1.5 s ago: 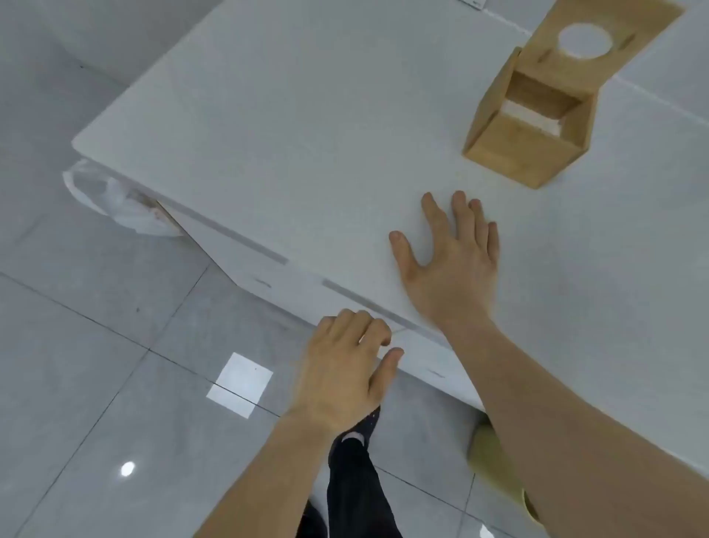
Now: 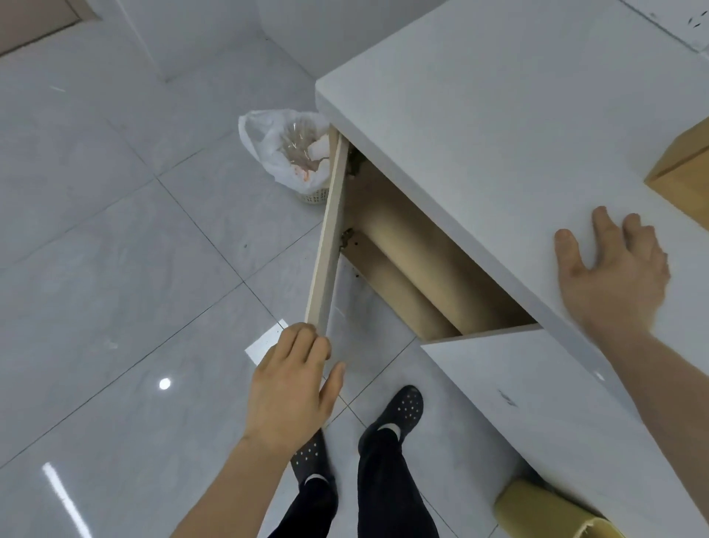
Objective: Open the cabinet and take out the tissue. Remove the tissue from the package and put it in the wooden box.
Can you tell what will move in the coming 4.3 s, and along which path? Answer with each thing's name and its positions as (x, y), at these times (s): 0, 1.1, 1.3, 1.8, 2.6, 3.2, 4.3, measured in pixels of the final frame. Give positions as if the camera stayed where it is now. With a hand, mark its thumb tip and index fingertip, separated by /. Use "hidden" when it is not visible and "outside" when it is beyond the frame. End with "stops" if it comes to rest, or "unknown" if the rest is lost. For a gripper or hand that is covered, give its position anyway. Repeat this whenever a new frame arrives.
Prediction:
white cabinet door: (329, 238) (299, 252) (299, 252) (299, 252) (299, 252) (299, 252) (248, 216)
clear plastic zip bag: hidden hidden (450, 218) (456, 197) (409, 224) (377, 217) (302, 73)
white tissue stack: hidden hidden (457, 205) (461, 197) (414, 226) (384, 216) (259, 50)
left hand: (336, 366)/(318, 367) (363, 319)/(358, 302) (384, 294)/(378, 280) (412, 226)/(408, 212) (409, 227)/(406, 213) (336, 261)/(354, 256) (235, 175)/(213, 170)
right hand: (568, 234)/(606, 214) (418, 316)/(416, 308) (433, 288)/(430, 285) (458, 214)/(466, 207) (419, 241)/(414, 238) (393, 254)/(391, 233) (378, 147)/(370, 164)

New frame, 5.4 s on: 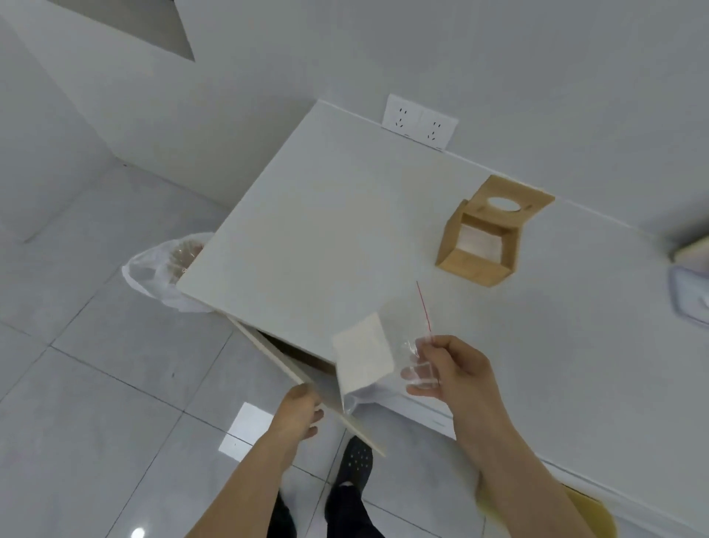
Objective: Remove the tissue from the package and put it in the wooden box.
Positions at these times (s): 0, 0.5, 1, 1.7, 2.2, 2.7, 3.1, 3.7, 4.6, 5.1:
white cabinet door: (301, 379) (376, 377) hidden hidden hidden hidden hidden hidden hidden hidden
clear plastic zip bag: (385, 349) (454, 295) (488, 258) (457, 227) (483, 210) (488, 207) (509, 205) (506, 178) (494, 172) (479, 173)
white tissue stack: (363, 353) (471, 297) (518, 256) (467, 210) (505, 199) (510, 185) (529, 180) (506, 140) (487, 132) (484, 133)
left hand: (319, 403)/(321, 393) (444, 240)/(449, 247) (512, 204)/(510, 209) (472, 164)/(476, 176) (506, 151)/(508, 160) (484, 131)/(488, 143) (496, 118)/(499, 130) (491, 151)/(490, 142) (477, 134)/(474, 126) (480, 141)/(481, 120)
right hand: (421, 349)/(413, 355) (498, 288)/(490, 284) (506, 232)/(496, 240) (471, 185)/(463, 182) (497, 171)/(497, 178) (550, 182)/(555, 184) (570, 180)/(565, 173) (586, 153)/(625, 166) (542, 158)/(520, 147) (513, 142)/(527, 163)

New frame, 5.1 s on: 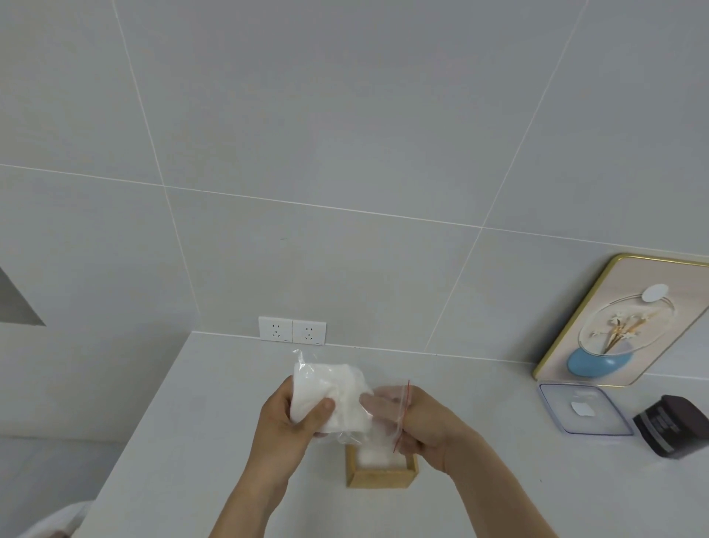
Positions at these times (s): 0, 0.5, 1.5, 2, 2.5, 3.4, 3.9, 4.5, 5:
clear plastic zip bag: (349, 402) (304, 419) (230, 493) stops
white tissue stack: (331, 397) (326, 413) (363, 438) (386, 441) (384, 439) (382, 444) stops
left hand: (332, 402)/(327, 383) (272, 416)/(264, 414) (309, 421)/(308, 423) (375, 428)/(370, 426) (358, 432)/(350, 419) (364, 465)/(365, 444) (360, 470)/(362, 444) (371, 448)/(364, 419) (355, 450)/(359, 424)
right hand: (357, 402)/(375, 419) (348, 400)/(352, 414) (382, 428)/(373, 427) (409, 431)/(402, 429) (409, 433)/(414, 425) (407, 463)/(399, 444) (410, 471)/(405, 455) (410, 477)/(405, 455) (422, 454)/(409, 447)

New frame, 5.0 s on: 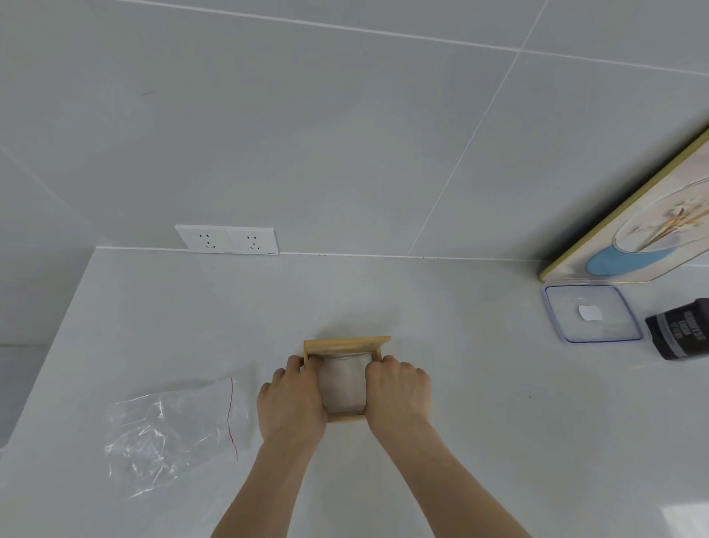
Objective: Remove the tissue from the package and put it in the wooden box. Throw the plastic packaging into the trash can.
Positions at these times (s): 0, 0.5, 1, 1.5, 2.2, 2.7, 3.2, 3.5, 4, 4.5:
clear plastic zip bag: (175, 433) (175, 433) (175, 433) (175, 433) (175, 433) (175, 433) (207, 427) (228, 436) (240, 374) (239, 357)
left hand: (311, 392)/(317, 358) (323, 387)/(319, 356) (324, 390)/(325, 356) (311, 386)/(317, 378) (315, 374)/(317, 376) (229, 382)/(235, 374) (152, 434)/(145, 396) (159, 440)/(157, 456) (146, 384)/(153, 405) (141, 381)/(156, 407)
right hand: (394, 392)/(379, 382) (386, 392)/(370, 369) (387, 390)/(373, 377) (391, 396)/(378, 396) (372, 379)/(371, 376) (314, 410)/(311, 412) (201, 499)/(223, 488) (198, 499)/(238, 464) (229, 422)/(233, 419) (231, 401)/(229, 406)

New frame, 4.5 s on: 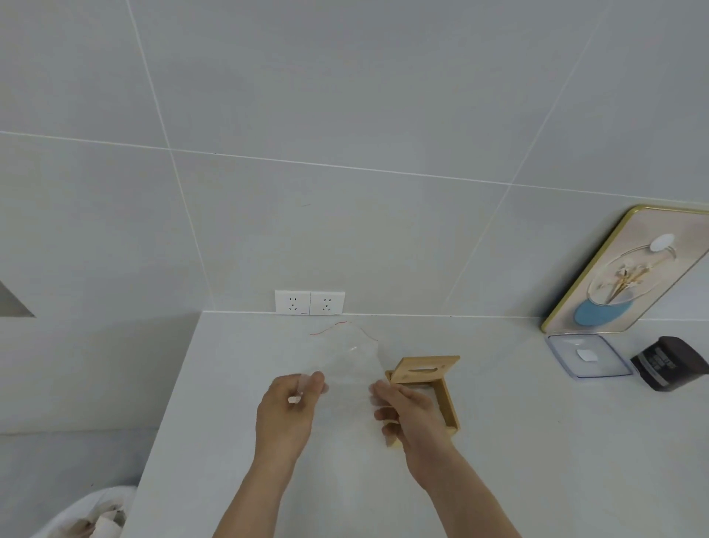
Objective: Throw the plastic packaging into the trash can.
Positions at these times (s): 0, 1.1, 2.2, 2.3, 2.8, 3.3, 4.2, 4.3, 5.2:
clear plastic zip bag: (347, 377) (345, 378) (338, 388) (344, 382) (342, 395) (264, 417) outside outside outside
left hand: (316, 372)/(327, 389) (330, 370)/(325, 350) (309, 377)/(284, 368) (324, 384)/(295, 370) (314, 399)/(317, 395) (236, 433)/(223, 420) outside outside outside
right hand: (374, 386)/(367, 394) (363, 372)/(368, 356) (365, 381)/(375, 361) (373, 373)/(384, 354) (377, 390)/(392, 390) (302, 396)/(297, 383) (11, 520)/(17, 508) (9, 527)/(20, 514) outside/(79, 512)

